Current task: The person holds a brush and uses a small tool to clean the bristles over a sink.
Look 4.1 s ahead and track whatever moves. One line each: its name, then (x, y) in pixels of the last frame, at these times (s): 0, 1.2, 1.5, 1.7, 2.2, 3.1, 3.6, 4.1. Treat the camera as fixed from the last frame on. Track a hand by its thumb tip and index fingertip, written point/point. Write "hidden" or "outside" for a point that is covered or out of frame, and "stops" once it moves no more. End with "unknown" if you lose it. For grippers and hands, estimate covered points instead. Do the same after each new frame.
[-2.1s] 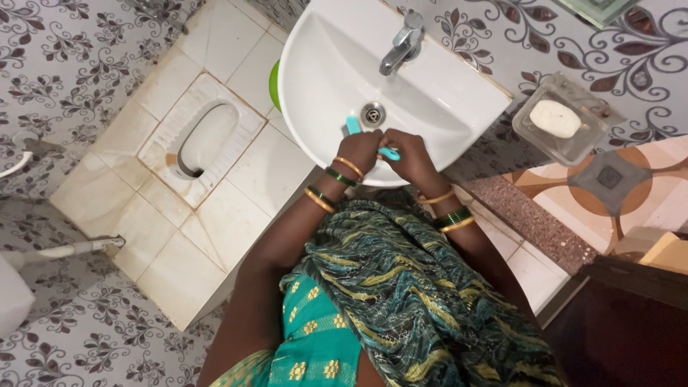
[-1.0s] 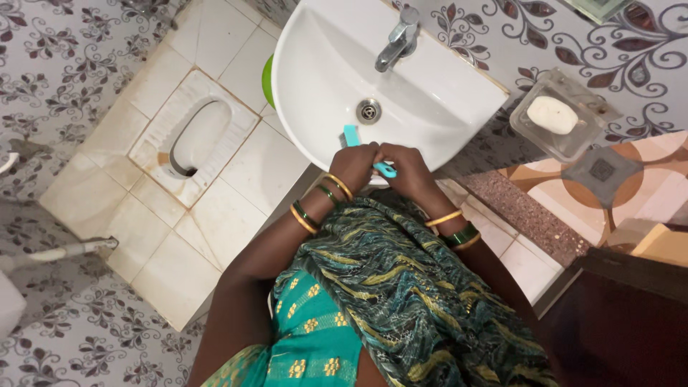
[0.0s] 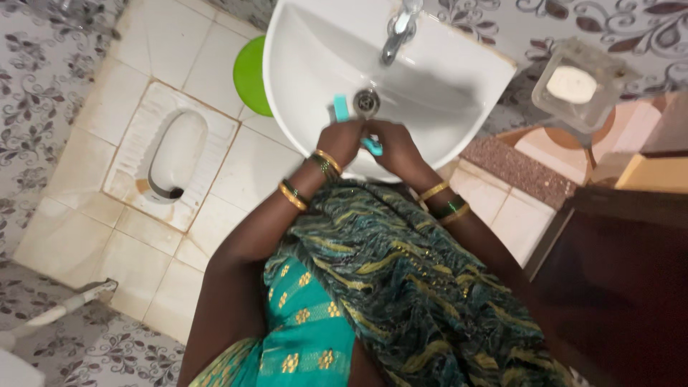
turquoise scrub brush: (354, 128) (355, 118) (354, 126) (358, 133) (361, 150) (378, 158) (381, 155) (375, 158)
left hand: (361, 137)/(365, 132) (369, 121)/(367, 123) (365, 135)/(366, 135) (372, 137)/(371, 140) (375, 156)/(372, 154) (386, 170)/(385, 169) (388, 165)/(388, 167) (384, 173)/(387, 167)
right hand: (361, 143)/(361, 128) (360, 131)/(370, 125) (355, 141)/(359, 136) (360, 146)/(368, 140) (363, 165)/(368, 157) (379, 173)/(374, 159) (382, 170)/(378, 154) (382, 178)/(383, 168)

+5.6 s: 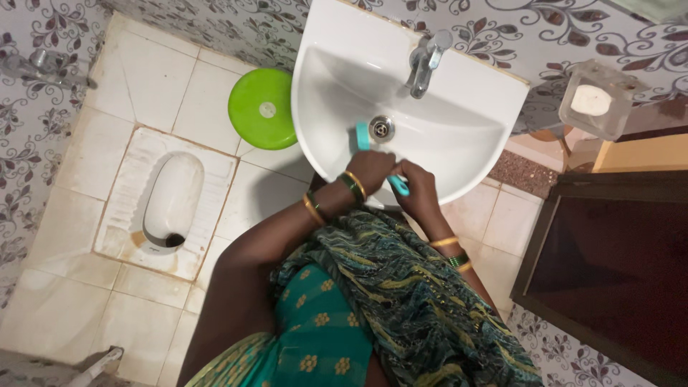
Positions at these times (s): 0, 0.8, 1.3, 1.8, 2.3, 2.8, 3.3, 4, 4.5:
turquoise scrub brush: (377, 162) (381, 176) (385, 176) (377, 169) (376, 162) (375, 163) (372, 161) (369, 135) (371, 135)
left hand: (390, 171)/(388, 167) (392, 181)/(388, 177) (393, 184)/(394, 179) (387, 179)/(387, 174) (386, 169)/(385, 165) (384, 168)/(381, 165) (380, 168)/(380, 164) (379, 140)/(378, 138) (383, 138)/(382, 138)
right hand: (391, 177)/(394, 172) (397, 194)/(400, 186) (403, 193)/(402, 185) (395, 189)/(395, 179) (393, 180)/(394, 173) (389, 181)/(393, 175) (385, 178)/(387, 172) (381, 151)/(383, 146) (381, 151)/(383, 146)

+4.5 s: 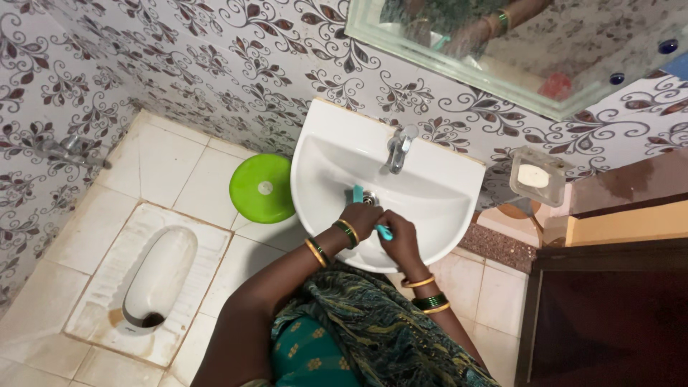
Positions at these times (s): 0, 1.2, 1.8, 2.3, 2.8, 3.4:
turquoise scrub brush: (369, 215) (374, 241) (367, 224) (368, 224) (369, 225) (373, 218)
left hand: (378, 218)/(377, 218) (380, 248)/(379, 245) (377, 226)/(375, 228) (379, 227)/(376, 227) (381, 228)/(377, 230) (381, 220)/(380, 222)
right hand: (378, 227)/(379, 223) (387, 256)/(388, 248) (376, 235)/(377, 226) (376, 236)/(377, 228) (378, 237)/(377, 228) (382, 228)/(382, 222)

